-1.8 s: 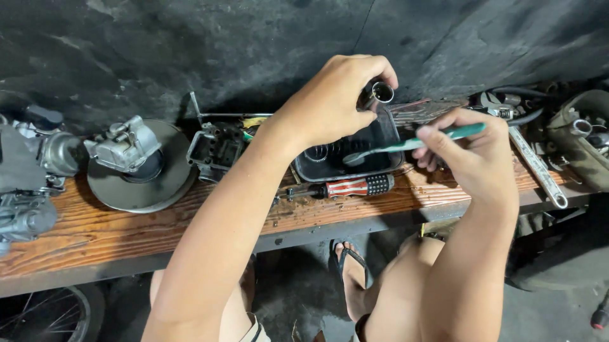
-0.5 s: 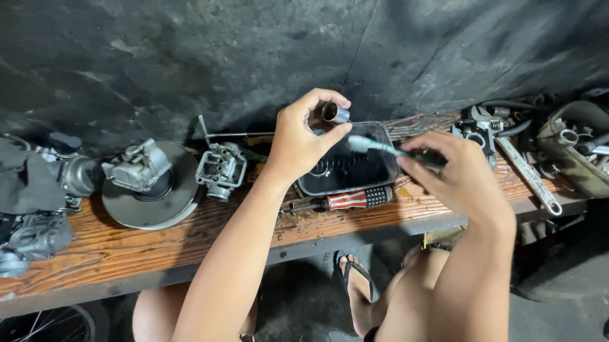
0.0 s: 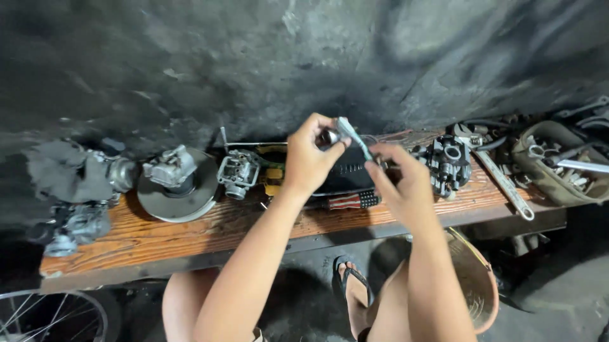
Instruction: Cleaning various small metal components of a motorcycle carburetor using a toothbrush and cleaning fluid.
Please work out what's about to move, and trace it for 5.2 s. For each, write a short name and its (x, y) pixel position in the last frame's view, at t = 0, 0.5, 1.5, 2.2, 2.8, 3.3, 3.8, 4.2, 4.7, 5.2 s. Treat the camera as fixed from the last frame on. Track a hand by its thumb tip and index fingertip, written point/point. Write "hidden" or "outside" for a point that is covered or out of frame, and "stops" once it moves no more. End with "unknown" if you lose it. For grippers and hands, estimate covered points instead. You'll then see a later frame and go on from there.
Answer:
green and white toothbrush: (363, 148) (351, 165) (361, 177) (352, 175) (353, 187) (356, 179) (354, 179) (356, 181) (367, 182) (361, 182)
cylindrical metal throttle slide with needle: (332, 137) (324, 147) (326, 165) (329, 160) (327, 160) (332, 157) (333, 158) (336, 154) (338, 154) (336, 149)
left hand: (349, 140)/(339, 125) (338, 154)/(326, 122) (339, 169)/(321, 138) (314, 142)/(328, 150) (313, 140)/(320, 152) (322, 140)/(323, 146) (323, 144)/(323, 149) (331, 138)/(326, 144) (335, 137)/(325, 145) (340, 133)/(327, 137)
right hand: (372, 167)/(370, 154) (354, 176)/(354, 168) (365, 186)/(366, 178) (355, 191)/(360, 185) (355, 195)/(361, 189) (356, 189)/(359, 184) (364, 192)/(359, 187) (364, 197)/(363, 191) (369, 186)/(370, 186) (360, 190)/(365, 184)

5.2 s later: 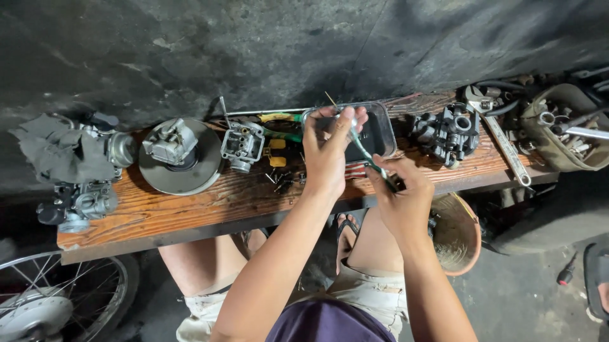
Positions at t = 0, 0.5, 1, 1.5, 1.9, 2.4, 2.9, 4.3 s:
green and white toothbrush: (369, 158) (379, 157) (376, 150) (376, 152) (383, 150) (386, 148) (396, 143) (363, 134)
cylindrical metal throttle slide with needle: (345, 123) (342, 115) (344, 126) (342, 130) (347, 128) (352, 128) (341, 120) (234, 184)
left hand: (350, 108)/(335, 109) (361, 120)/(348, 101) (359, 136)/(353, 105) (355, 138)/(339, 129) (356, 135)/(353, 116) (355, 135)/(359, 115) (340, 117)/(344, 106) (245, 192)/(236, 179)
right hand: (368, 166)/(374, 161) (384, 168)/(388, 161) (376, 160)/(382, 152) (380, 163)/(383, 159) (388, 163)/(391, 157) (388, 160)/(394, 154) (398, 156)/(402, 147) (369, 142)/(368, 133)

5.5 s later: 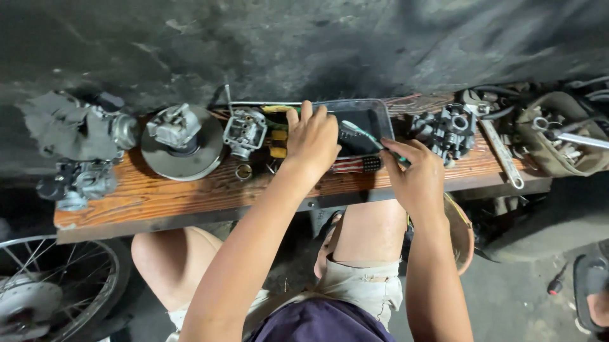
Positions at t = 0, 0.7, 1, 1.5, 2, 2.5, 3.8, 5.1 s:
round grey carburetor cap: hidden hidden (335, 122) (328, 120) (336, 119) (336, 114) (341, 115) (348, 117)
left hand: (337, 148)/(329, 129) (327, 135)/(329, 118) (322, 137)/(333, 118) (329, 137)/(338, 100) (340, 136)/(337, 107) (344, 122)/(338, 103) (352, 130)/(339, 102) (355, 114)/(361, 121)

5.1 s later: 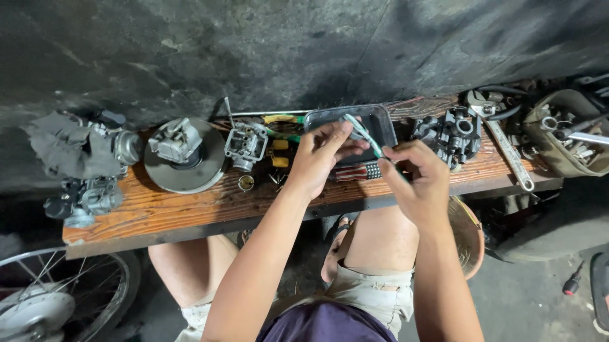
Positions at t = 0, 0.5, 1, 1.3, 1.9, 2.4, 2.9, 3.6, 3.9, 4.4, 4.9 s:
green and white toothbrush: (375, 147) (385, 139) (374, 138) (373, 136) (368, 141) (370, 142) (372, 140) (373, 141) (372, 143) (366, 144) (373, 140)
left hand: (353, 124)/(359, 130) (353, 124)/(351, 115) (352, 130)/(342, 103) (349, 133)/(341, 103) (349, 136)/(341, 104) (349, 136)/(342, 104) (354, 137)/(345, 107) (355, 135)/(343, 108) (357, 135)/(346, 105) (359, 133)/(347, 106) (357, 130)/(348, 106)
right hand: (381, 157)/(384, 153) (393, 151)/(395, 144) (376, 145)/(379, 138) (383, 147)/(383, 143) (377, 150)/(378, 147) (379, 150)/(379, 147) (380, 148)/(380, 145) (381, 150)/(382, 146) (378, 150)/(380, 147) (368, 149)/(372, 148) (380, 147)/(380, 147)

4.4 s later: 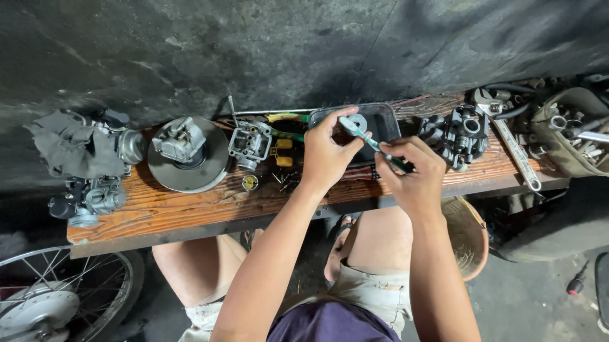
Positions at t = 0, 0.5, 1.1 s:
right hand: (376, 149)/(380, 149) (388, 148)/(388, 147) (390, 148)/(392, 145)

